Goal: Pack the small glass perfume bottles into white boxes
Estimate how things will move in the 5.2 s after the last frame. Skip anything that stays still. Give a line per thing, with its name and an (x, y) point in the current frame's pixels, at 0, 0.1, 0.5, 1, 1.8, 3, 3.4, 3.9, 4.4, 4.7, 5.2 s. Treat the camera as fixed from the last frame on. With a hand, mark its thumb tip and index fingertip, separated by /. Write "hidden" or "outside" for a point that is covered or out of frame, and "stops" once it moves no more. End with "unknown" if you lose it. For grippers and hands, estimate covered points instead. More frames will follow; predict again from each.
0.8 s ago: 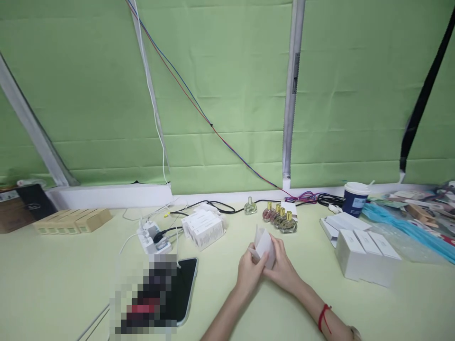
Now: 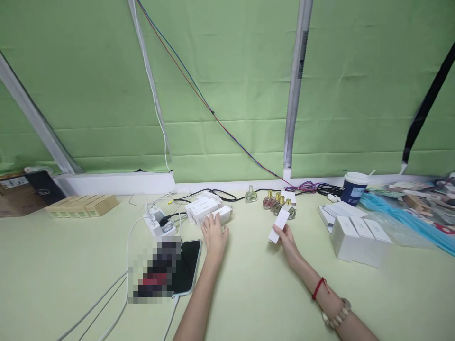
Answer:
white cardboard insert: (279, 225) (277, 226) (275, 229) (278, 225) (280, 224) (290, 220) (291, 220) (291, 218) (284, 219) hidden hidden
white printed perfume box: (220, 216) (225, 219) (229, 223) (241, 224) (255, 223) (269, 224) (269, 225) (272, 225) (273, 224) (264, 230) (266, 238)
left hand: (223, 225)/(218, 213) (226, 225)/(221, 213) (230, 233)/(228, 221) (243, 231)/(238, 220) (254, 232)/(251, 222) (262, 246)/(268, 235) (263, 246)/(269, 233) (266, 245)/(271, 235) (267, 246)/(269, 235) (263, 240)/(251, 222) (259, 237)/(255, 221)
right hand: (274, 225)/(277, 221) (272, 226)/(278, 221) (271, 229)/(276, 222) (281, 220)/(273, 221) (281, 220)/(275, 223) (282, 220)/(285, 221) (284, 219)/(285, 221) (281, 221)/(284, 217) (271, 233)/(279, 216) (270, 234)/(278, 215) (269, 234)/(266, 225)

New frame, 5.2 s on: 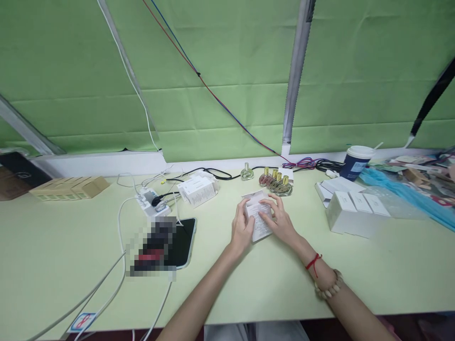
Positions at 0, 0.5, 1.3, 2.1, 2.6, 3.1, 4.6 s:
white printed perfume box: (259, 216) (230, 214) (233, 217) (235, 219) (240, 221) stops
pink glass perfume bottle: (272, 183) (272, 183) (272, 183) (272, 183) (272, 183) (271, 181) (264, 193)
left hand: (252, 215)/(247, 200) (237, 206)/(241, 205) (239, 210)/(240, 217) (240, 211)/(240, 217) (242, 212)/(246, 214) stops
right hand: (262, 212)/(260, 203) (269, 207)/(269, 198) (267, 209)/(263, 201) (266, 193)/(277, 183) (266, 190)/(278, 175) (268, 184)/(276, 171) (264, 183)/(263, 182)

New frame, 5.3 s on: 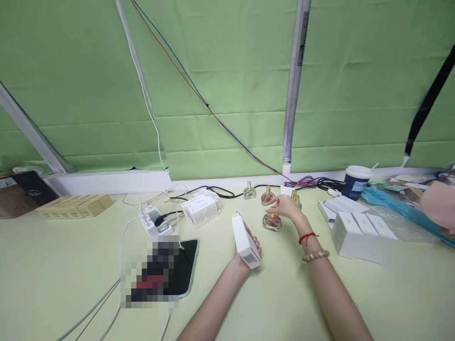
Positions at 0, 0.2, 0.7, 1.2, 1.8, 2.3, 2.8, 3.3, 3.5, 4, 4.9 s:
white printed perfume box: (246, 241) (246, 241) (248, 232) (248, 226) (249, 224) (250, 220) stops
pink glass perfume bottle: (272, 221) (272, 226) (271, 226) (271, 222) (271, 228) (269, 241) (252, 208) (253, 212) (253, 216) stops
left hand: (249, 232)/(251, 237) (249, 231)/(252, 236) (232, 216)/(243, 219) (241, 220)/(238, 217) (249, 224)/(243, 217) (252, 230)/(246, 222) (252, 230)/(248, 222) (252, 231)/(248, 223) (253, 232)/(249, 224) (252, 233)/(250, 225) (250, 230)/(244, 214)
right hand: (268, 211)/(269, 205) (267, 210)/(269, 204) (272, 216)/(265, 210) (273, 220)/(265, 205) (274, 230)/(269, 225) (274, 242)/(261, 236) (262, 208)/(250, 203) (259, 212)/(253, 207) (258, 219)/(254, 216) (258, 222)/(251, 222) (263, 207)/(256, 208)

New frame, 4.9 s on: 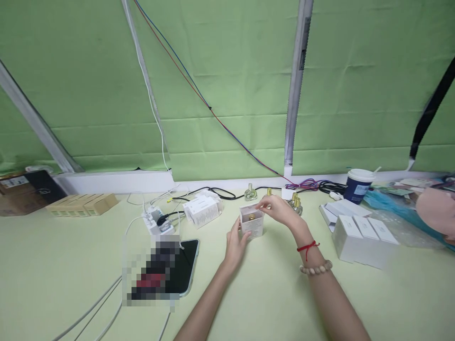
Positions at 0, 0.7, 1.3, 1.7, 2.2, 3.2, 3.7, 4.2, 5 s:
left hand: (250, 231)/(244, 215) (242, 227)/(246, 216) (243, 233)/(250, 221) (243, 233)/(250, 223) (242, 233)/(249, 219) (240, 236)/(249, 222) (238, 241)/(249, 220) (239, 241)/(250, 222) (241, 235)/(243, 214)
right hand: (262, 208)/(256, 210) (256, 215)/(251, 217) (265, 208)/(261, 211) (260, 209)/(258, 211) (257, 214)/(256, 212) (254, 223)/(247, 219) (253, 218)/(248, 215) (252, 222)/(247, 215) (251, 222)/(243, 210)

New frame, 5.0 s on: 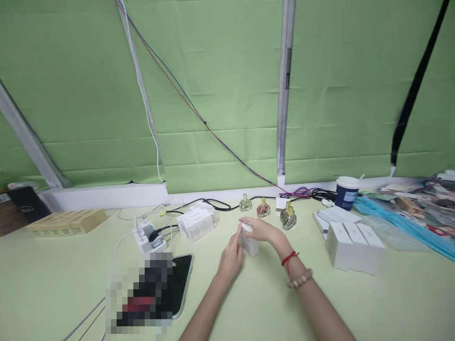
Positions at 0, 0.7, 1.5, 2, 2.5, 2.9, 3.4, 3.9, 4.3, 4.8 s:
white printed perfume box: (249, 239) hidden hidden (302, 243) (307, 241) (307, 232) (307, 233) (305, 234) (318, 236) (320, 236)
left hand: (238, 247)/(239, 225) (253, 261)/(263, 241) (255, 261)/(263, 258) stops

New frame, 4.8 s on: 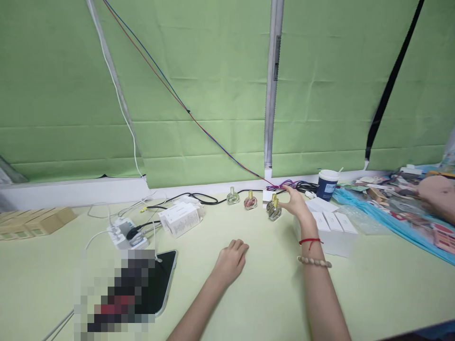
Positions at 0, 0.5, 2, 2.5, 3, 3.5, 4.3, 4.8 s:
greenish glass perfume bottle: (274, 210) hidden (254, 211) stops
greenish glass perfume bottle: (272, 206) hidden (250, 208) stops
white cardboard insert: (268, 195) (268, 195) (268, 195) (268, 200) (269, 203) (244, 248) (246, 248) (237, 251)
left hand: (241, 255)/(248, 251) (241, 255)/(248, 252) (240, 257)/(248, 253) (241, 256)/(247, 254) (242, 256)/(248, 253) (240, 251)/(243, 251) (227, 241)/(229, 243) (229, 239)/(228, 254)

